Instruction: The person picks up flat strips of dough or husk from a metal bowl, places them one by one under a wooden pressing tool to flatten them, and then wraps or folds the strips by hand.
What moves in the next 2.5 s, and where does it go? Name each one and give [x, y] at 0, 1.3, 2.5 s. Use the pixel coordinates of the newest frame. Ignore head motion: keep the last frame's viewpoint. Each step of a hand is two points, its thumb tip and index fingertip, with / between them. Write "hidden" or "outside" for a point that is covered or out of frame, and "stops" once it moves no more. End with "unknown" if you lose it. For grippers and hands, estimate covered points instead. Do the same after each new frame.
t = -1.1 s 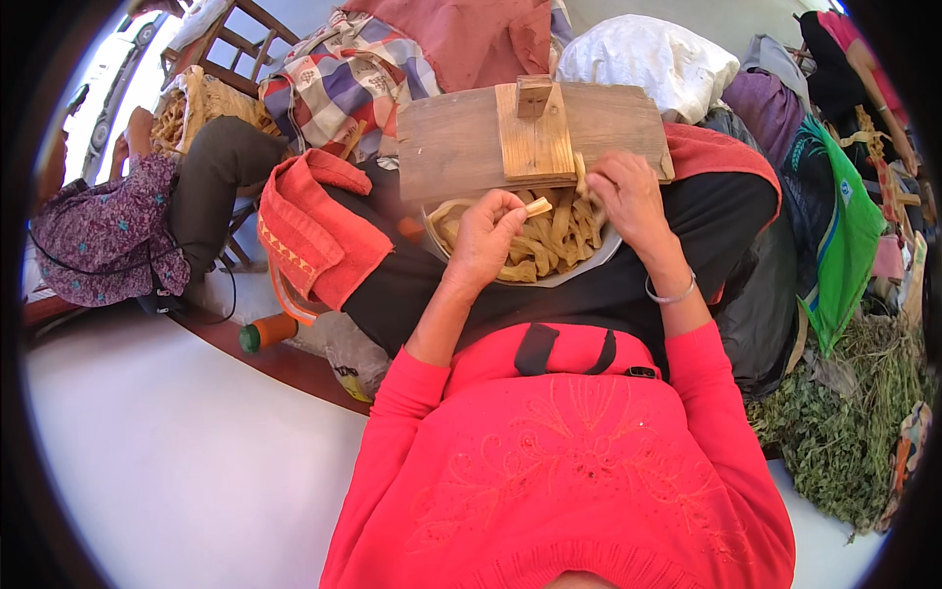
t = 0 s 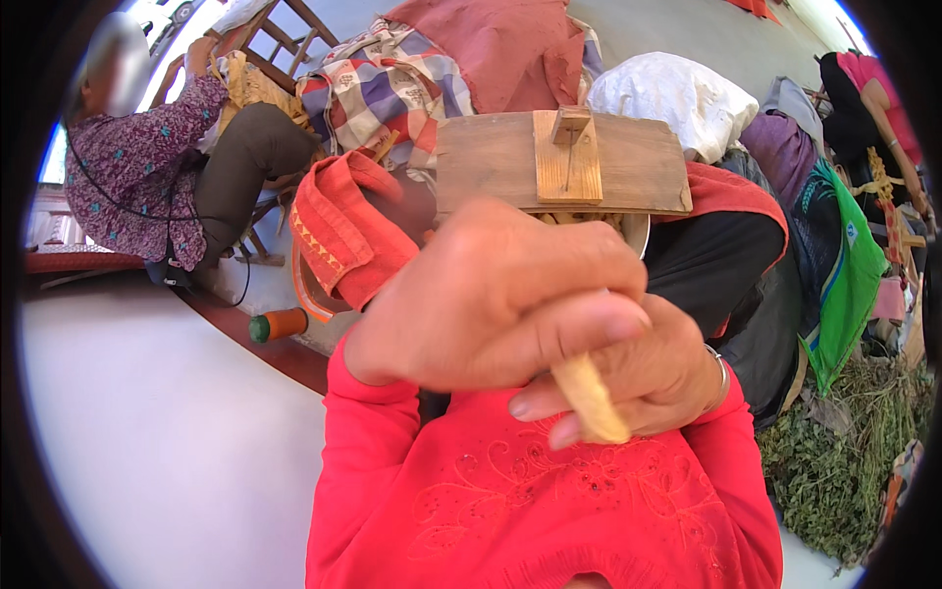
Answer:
pale yellow strip: [589, 398] [605, 222] [579, 188]
left hand: [623, 327]/[608, 294] [594, 230]/[601, 207] [558, 183]/[560, 188]
right hand: [564, 437]/[540, 382] [598, 227]/[588, 219] [602, 179]/[594, 181]

